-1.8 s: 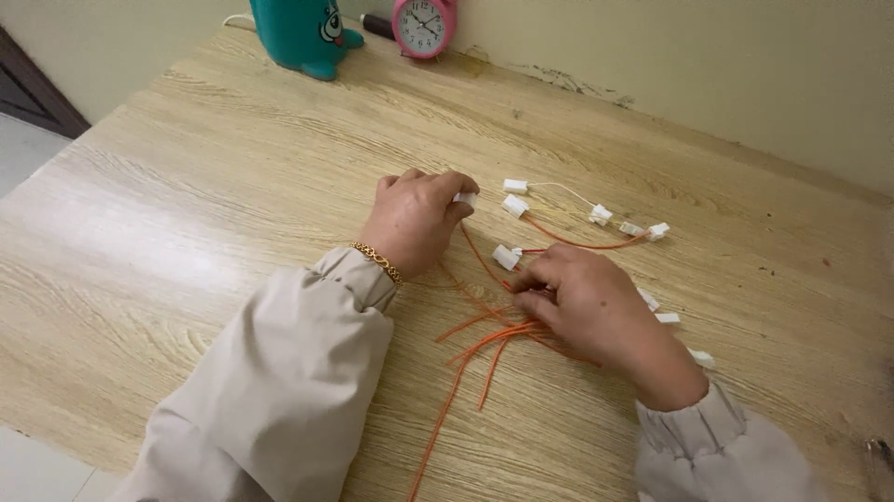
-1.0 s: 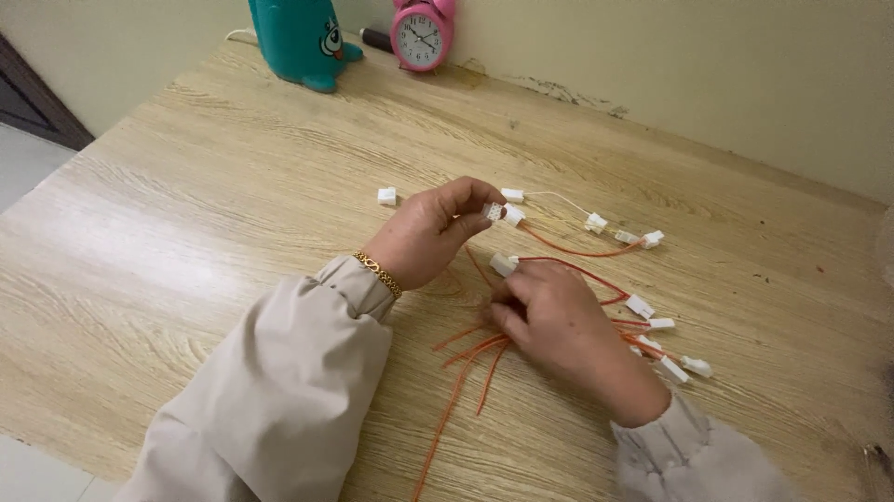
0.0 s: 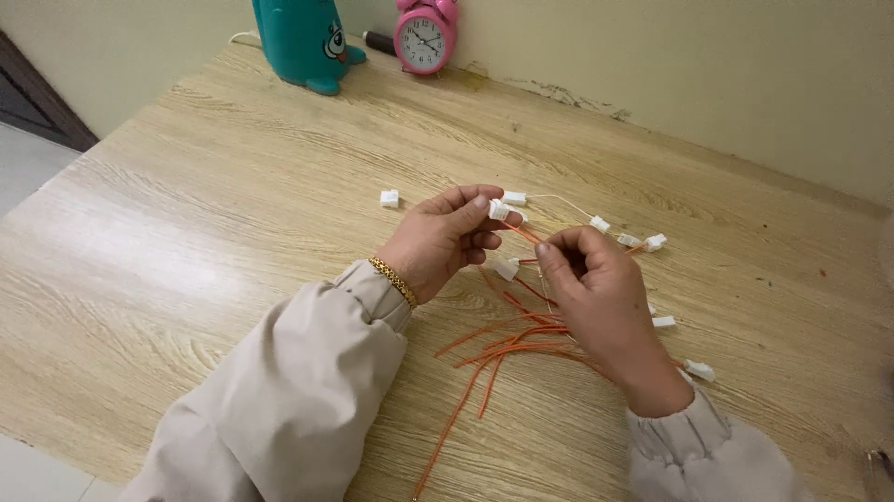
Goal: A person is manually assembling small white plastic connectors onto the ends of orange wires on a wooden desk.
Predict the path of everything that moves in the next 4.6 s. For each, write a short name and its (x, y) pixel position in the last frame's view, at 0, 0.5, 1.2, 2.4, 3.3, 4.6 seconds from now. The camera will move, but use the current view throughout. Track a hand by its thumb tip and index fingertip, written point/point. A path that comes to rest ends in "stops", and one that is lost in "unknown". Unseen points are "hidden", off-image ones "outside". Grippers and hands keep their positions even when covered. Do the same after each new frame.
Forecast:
small white plastic connector: (499, 209) (493, 206) (493, 208) (517, 229) (519, 236) (516, 239)
left hand: (486, 197)/(502, 192) (482, 198)/(493, 189) (480, 199)/(491, 190) (509, 228)/(522, 216) (513, 239)/(524, 223) (509, 237)/(520, 224)

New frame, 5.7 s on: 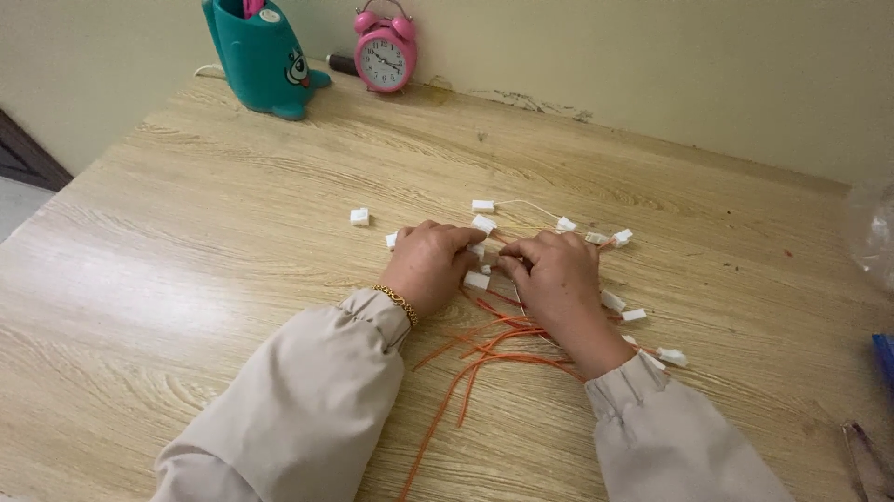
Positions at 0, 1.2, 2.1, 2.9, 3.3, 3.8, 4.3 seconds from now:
thin light orange wire with white plug: hidden (460, 291) hidden (542, 221) (539, 224) (544, 229) (632, 283)
white wire with two white plugs: (527, 202) (527, 202) (527, 202) (527, 202) (525, 205) (526, 218) (520, 235)
left hand: (472, 256)/(483, 243) (428, 254)/(435, 251) (466, 283)/(455, 279) (481, 204)/(489, 186) (484, 215)/(483, 203) (487, 219)/(486, 207) (490, 237)/(489, 229)
right hand: (506, 261)/(504, 256) (487, 313)/(486, 304) (473, 294)/(465, 289) (547, 236)/(543, 229) (549, 231)/(543, 229) (550, 234)/(548, 227) (536, 248)/(534, 243)

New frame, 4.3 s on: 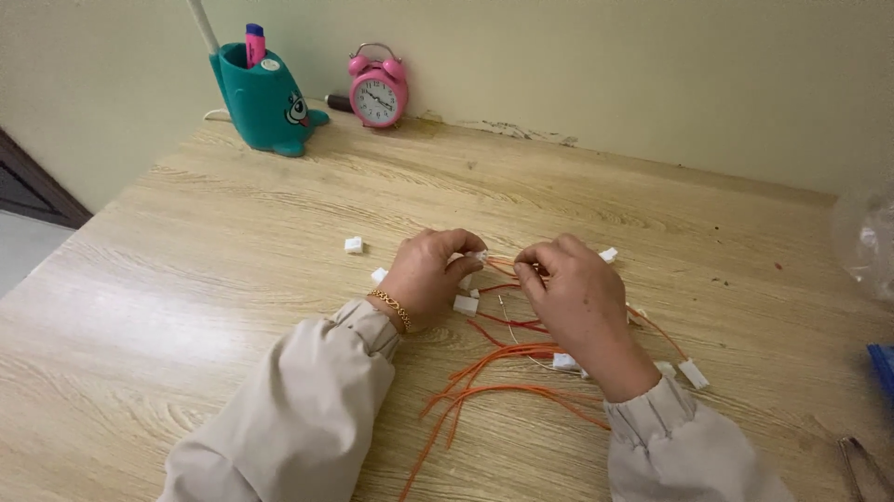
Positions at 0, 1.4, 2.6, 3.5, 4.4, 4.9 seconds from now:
small white plastic connector: (379, 276) (379, 276) hidden (407, 276) hidden hidden
white wire with two white plugs: (503, 258) (497, 269) (524, 277) stops
left hand: (479, 261)/(478, 253) (483, 274)/(484, 261) (401, 278)/(393, 257) (419, 291)/(424, 270) (457, 303)/(464, 290) (465, 310)/(475, 289)
right hand: (521, 270)/(520, 265) (505, 277)/(504, 265) (462, 378)/(468, 368) (461, 382)/(478, 371) (468, 339)/(464, 335) (513, 294)/(507, 286)

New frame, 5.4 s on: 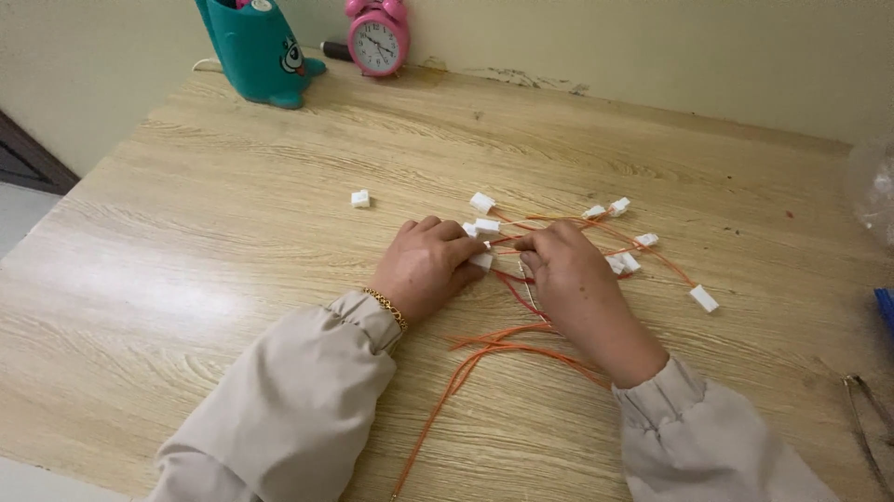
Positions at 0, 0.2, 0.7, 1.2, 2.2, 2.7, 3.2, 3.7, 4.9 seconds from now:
red wire with two white plugs: (520, 279) (520, 279) (520, 279) (520, 279) (522, 256) (546, 262) stops
dark red wire with white plug: (528, 305) (528, 305) (528, 305) (528, 305) (528, 305) (515, 306) (550, 286) (570, 284) (545, 288)
left hand: (482, 271)/(484, 249) (481, 271)/(480, 255) (481, 267)/(482, 253) (483, 266)/(482, 252) (495, 255)/(493, 239) (490, 252)/(493, 228) (511, 279)/(514, 289) (516, 295)/(515, 301) (517, 277)/(504, 272)
right hand: (523, 252)/(517, 245) (520, 259)/(516, 253) (525, 259)/(528, 255) (521, 258)/(527, 256) (518, 243)/(515, 236) (555, 292)/(552, 291) (572, 285)/(567, 280) (597, 295)/(606, 296) (550, 281)/(549, 274)

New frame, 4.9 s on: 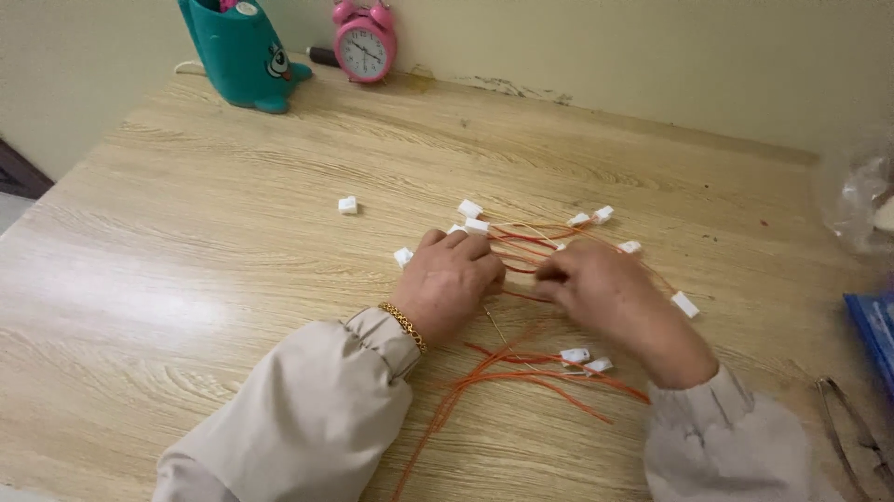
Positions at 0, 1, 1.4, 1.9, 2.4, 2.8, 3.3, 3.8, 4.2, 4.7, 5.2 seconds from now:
small white plastic connector: (402, 257) (416, 254) (482, 255) (492, 263) (488, 263) (487, 267) stops
dark red wire with white plug: (535, 297) (506, 280) (507, 266) (511, 266) (509, 266) (508, 266) (513, 267) (519, 269) (525, 272) (560, 277) hidden
thin white wire with white plug: (520, 357) (520, 357) (520, 357) (520, 357) (520, 357) (520, 357) (520, 357) (520, 357) (520, 357) (496, 317) (499, 279)
left hand: (505, 284)/(492, 279) (417, 268)/(419, 245) (486, 267)/(490, 244) (489, 275)/(504, 250) (492, 281)/(501, 252) (496, 283)/(502, 256) (505, 280)/(509, 252) (491, 274)/(500, 258) (476, 258)/(486, 245) (372, 218)/(367, 186) (367, 212)/(380, 202)
right hand: (537, 288)/(537, 281) (514, 285)/(506, 284) (514, 276)/(509, 270) (516, 268)/(511, 264) (517, 271)/(513, 268) (517, 271)/(512, 268) (517, 266)/(510, 263) (527, 274)/(523, 267) (526, 267)/(525, 255) (495, 328)/(512, 327) (506, 290)/(506, 288)

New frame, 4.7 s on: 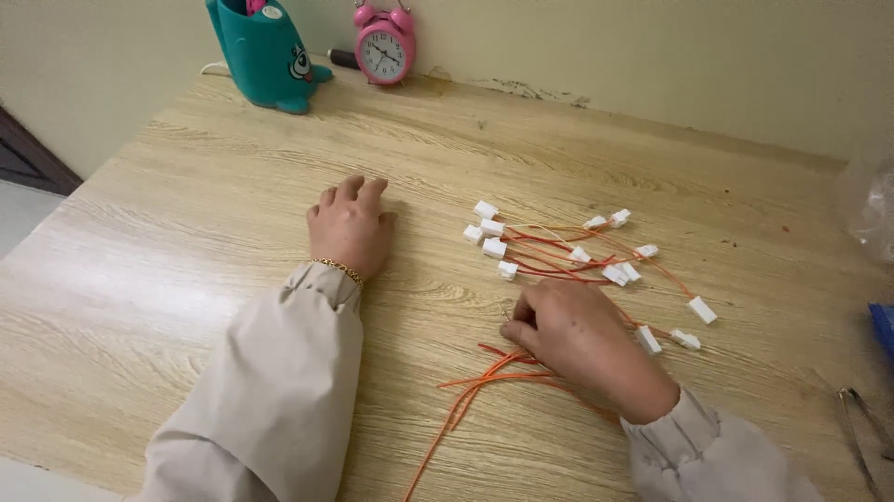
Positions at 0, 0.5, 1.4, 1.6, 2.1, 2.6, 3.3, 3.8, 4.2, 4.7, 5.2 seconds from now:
small white plastic connector: hidden hidden (484, 241) (491, 249) (492, 250) (491, 252) (499, 264) (498, 264) (499, 267) (494, 276) (481, 265)
thin white wire with white plug: (508, 318) (512, 280) (517, 268) (519, 270) (538, 274) (546, 279) (550, 281) (548, 281) (550, 279) (544, 285) (532, 267)
left hand: (386, 218)/(382, 186) (382, 212)/(395, 203) (482, 253)/(493, 225) (492, 261)/(498, 232) (499, 263)/(498, 236) (503, 271)/(501, 240) (512, 284)/(511, 251) (513, 283)/(511, 252) (516, 283)/(513, 252) (511, 295)/(515, 270) (494, 277)/(489, 255)
right hand: (507, 328)/(524, 328) (518, 291)/(518, 290) (516, 271)/(512, 266) (516, 268)/(511, 267) (526, 269)/(518, 273) (527, 271)/(520, 276) (526, 273)/(521, 278) (526, 275)/(518, 277) (528, 273)/(519, 276) (521, 273)/(518, 272) (534, 258)/(536, 254)

